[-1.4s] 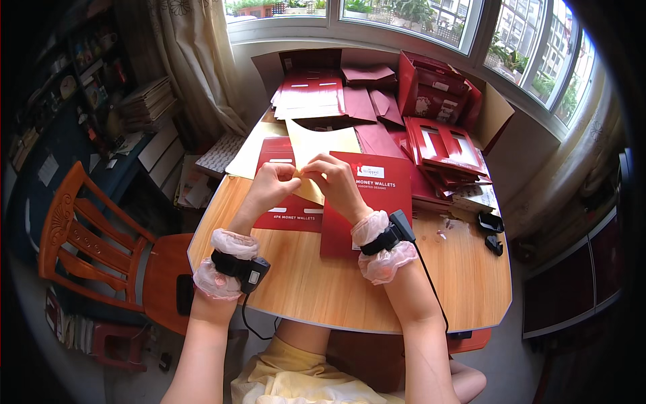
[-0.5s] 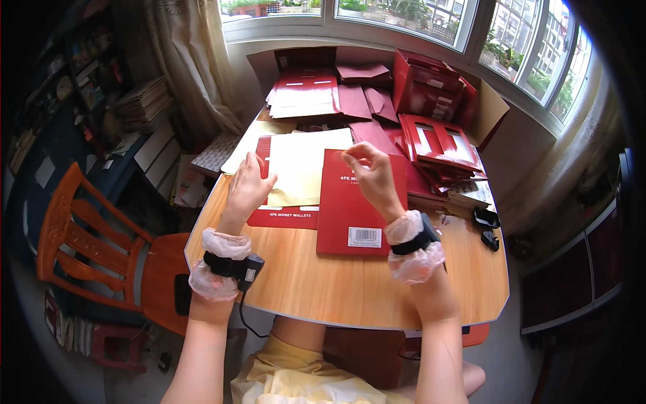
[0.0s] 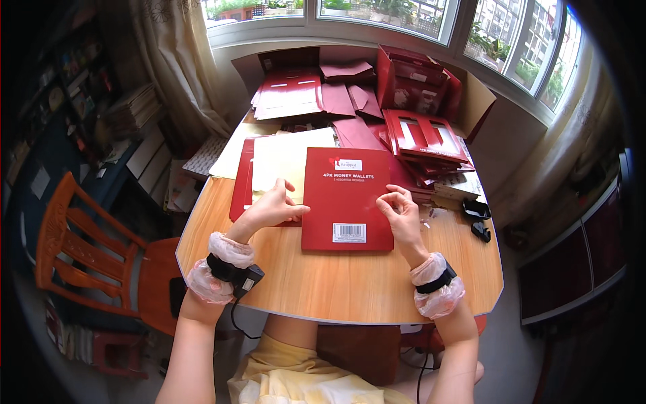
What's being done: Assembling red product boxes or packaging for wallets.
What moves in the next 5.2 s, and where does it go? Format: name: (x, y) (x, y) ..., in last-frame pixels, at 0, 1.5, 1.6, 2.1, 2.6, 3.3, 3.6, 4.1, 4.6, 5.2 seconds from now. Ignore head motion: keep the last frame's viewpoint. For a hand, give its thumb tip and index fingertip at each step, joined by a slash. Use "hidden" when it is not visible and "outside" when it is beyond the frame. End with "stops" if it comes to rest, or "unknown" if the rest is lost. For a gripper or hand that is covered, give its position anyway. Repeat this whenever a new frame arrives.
red money wallet box: (347, 198) (345, 174) (346, 174) (346, 175) (346, 175) (347, 176) stops
left hand: (307, 207)/(290, 191) (330, 209)/(330, 201) (332, 209)/(332, 202) (334, 211)/(334, 203) (334, 210)/(334, 204) (333, 212)/(334, 204) (334, 212)/(334, 205) stops
right hand: (377, 201)/(378, 201) (377, 210)/(379, 206) (372, 217)/(373, 213) (364, 222)/(366, 219) (362, 226)/(362, 223) (362, 230)/(361, 227) (362, 236)/(359, 230) (363, 244)/(356, 237) (368, 215)/(373, 212) (356, 227)/(360, 220)

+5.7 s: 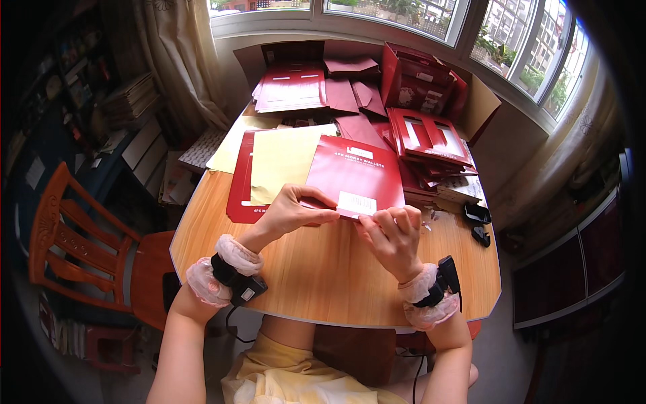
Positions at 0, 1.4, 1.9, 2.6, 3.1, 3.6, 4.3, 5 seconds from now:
red money wallet box: (355, 178) (356, 176) (351, 174) (350, 157) (387, 139) (370, 139) (368, 142) (378, 153)
left hand: (335, 213)/(335, 207) (334, 213)/(335, 207) (333, 212)/(334, 207) (323, 210)/(325, 203) (313, 200)/(323, 191) (331, 198)/(334, 201) (330, 203)/(332, 206) (329, 203)/(328, 182)
right hand: (365, 224)/(367, 217) (357, 225)/(365, 216) (362, 220)/(370, 215) (395, 188)/(387, 187) (410, 190)/(404, 186) (368, 212)/(369, 199) (368, 213)/(368, 200) (374, 207)/(375, 196)

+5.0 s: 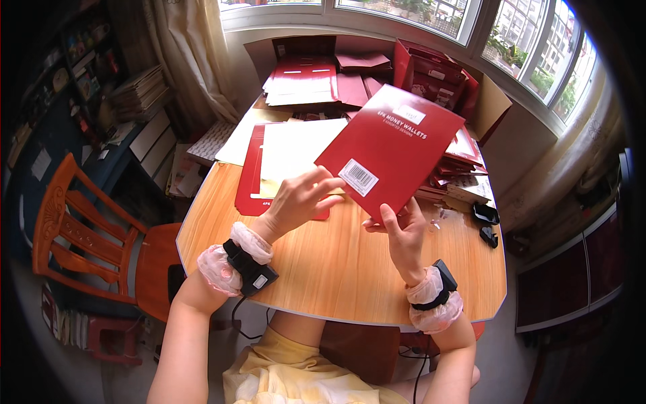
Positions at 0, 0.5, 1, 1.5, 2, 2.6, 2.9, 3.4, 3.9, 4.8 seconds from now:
red money wallet box: (390, 149) (328, 126) (342, 140) (377, 172) (366, 205) (356, 229) (359, 235) stops
left hand: (340, 198)/(339, 178) (323, 178)/(320, 164) (326, 178)/(341, 188) (288, 148)/(288, 143) (317, 178)/(314, 170) (332, 197)/(336, 204) (334, 207)/(339, 215) (328, 212)/(339, 212) (327, 212)/(339, 214) (326, 216)/(348, 213)
right hand: (385, 204)/(385, 193) (363, 220)/(364, 206) (377, 203)/(367, 192) (450, 178)/(438, 183) (428, 183)/(415, 195) (418, 199)/(408, 207) (415, 207)/(412, 215) (365, 253)/(370, 222) (366, 251)/(377, 215) (369, 252)/(377, 223)

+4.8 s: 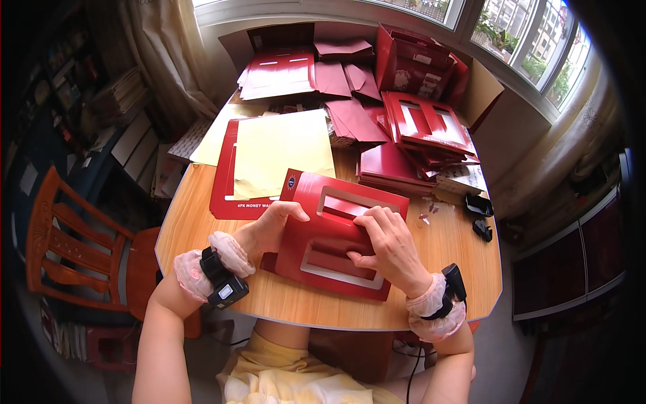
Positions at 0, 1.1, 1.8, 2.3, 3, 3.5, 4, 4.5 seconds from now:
red money wallet box: (339, 236) (331, 244) (335, 247) (333, 248) (330, 247) (323, 254) (327, 255) (328, 257)
left hand: (303, 217)/(329, 212) (304, 203)/(324, 216) (302, 197)/(325, 207) (312, 201)/(325, 210) (329, 253)/(351, 221) (322, 263)/(341, 236) (325, 266)/(325, 252) (322, 265)/(335, 248)
right hand: (353, 253)/(359, 222) (351, 259)/(359, 233) (353, 260)/(356, 234) (355, 262)/(355, 235) (357, 259)/(357, 235) (358, 268)/(353, 247) (347, 268)/(355, 256) (357, 270)/(353, 254)

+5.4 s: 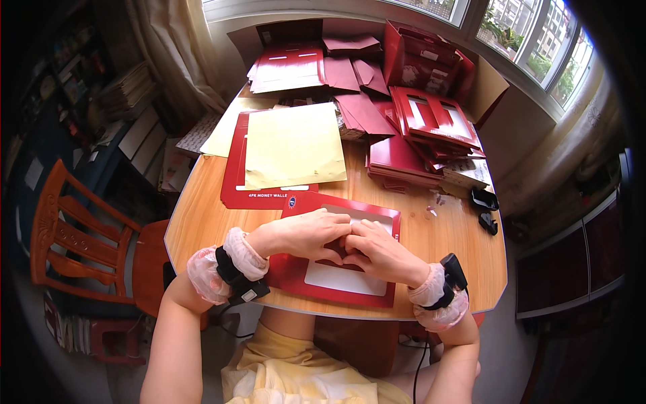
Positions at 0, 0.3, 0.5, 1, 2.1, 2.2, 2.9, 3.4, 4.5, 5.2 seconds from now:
red money wallet box: (338, 249) (340, 249) (339, 250) (337, 249) (340, 249) (338, 249) (341, 250) (340, 250) (354, 234) (350, 247)
left hand: (341, 262)/(341, 245) (337, 260)/(339, 245) (336, 261)/(338, 244) (335, 260)/(335, 237) (332, 260)/(333, 250) (331, 259)/(331, 250) (328, 259)/(332, 253) (328, 259)/(332, 253) (316, 186)/(315, 187) (313, 205)/(312, 198)
right hand: (348, 262)/(354, 253) (367, 264)/(372, 257) (345, 264)/(351, 260) (344, 263)/(349, 260) (351, 259)/(359, 257) (354, 258)/(360, 257) (369, 260)/(377, 259) (379, 262)/(389, 256) (366, 256)/(380, 243) (357, 271)/(371, 257)

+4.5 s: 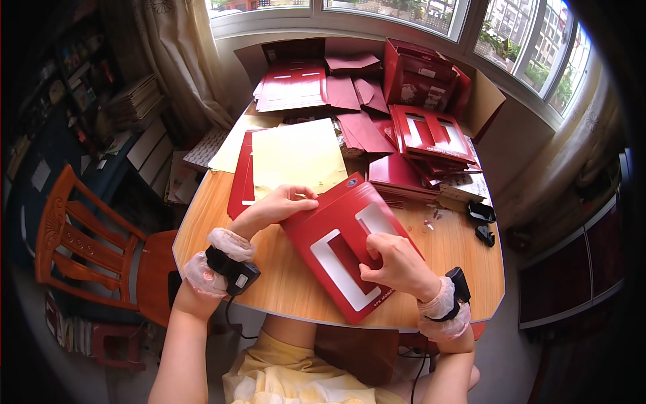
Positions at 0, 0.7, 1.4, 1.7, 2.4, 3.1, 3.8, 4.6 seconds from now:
red money wallet box: (351, 247) (347, 260) (355, 291) (365, 294) (359, 297) (350, 286) (360, 227) (361, 230)
left hand: (315, 202)/(314, 203) (312, 220)/(312, 213) (334, 232)/(337, 223) (340, 240)/(341, 233) (345, 244)/(346, 236) (335, 227)/(340, 223) (303, 166)/(328, 182) (327, 201)/(333, 199)
right hand: (362, 268)/(376, 255) (353, 282)/(367, 269) (363, 235)/(356, 223) (368, 246)/(356, 243) (370, 244)/(358, 239) (420, 200)/(417, 194) (421, 200)/(421, 187) (369, 242)/(363, 212)

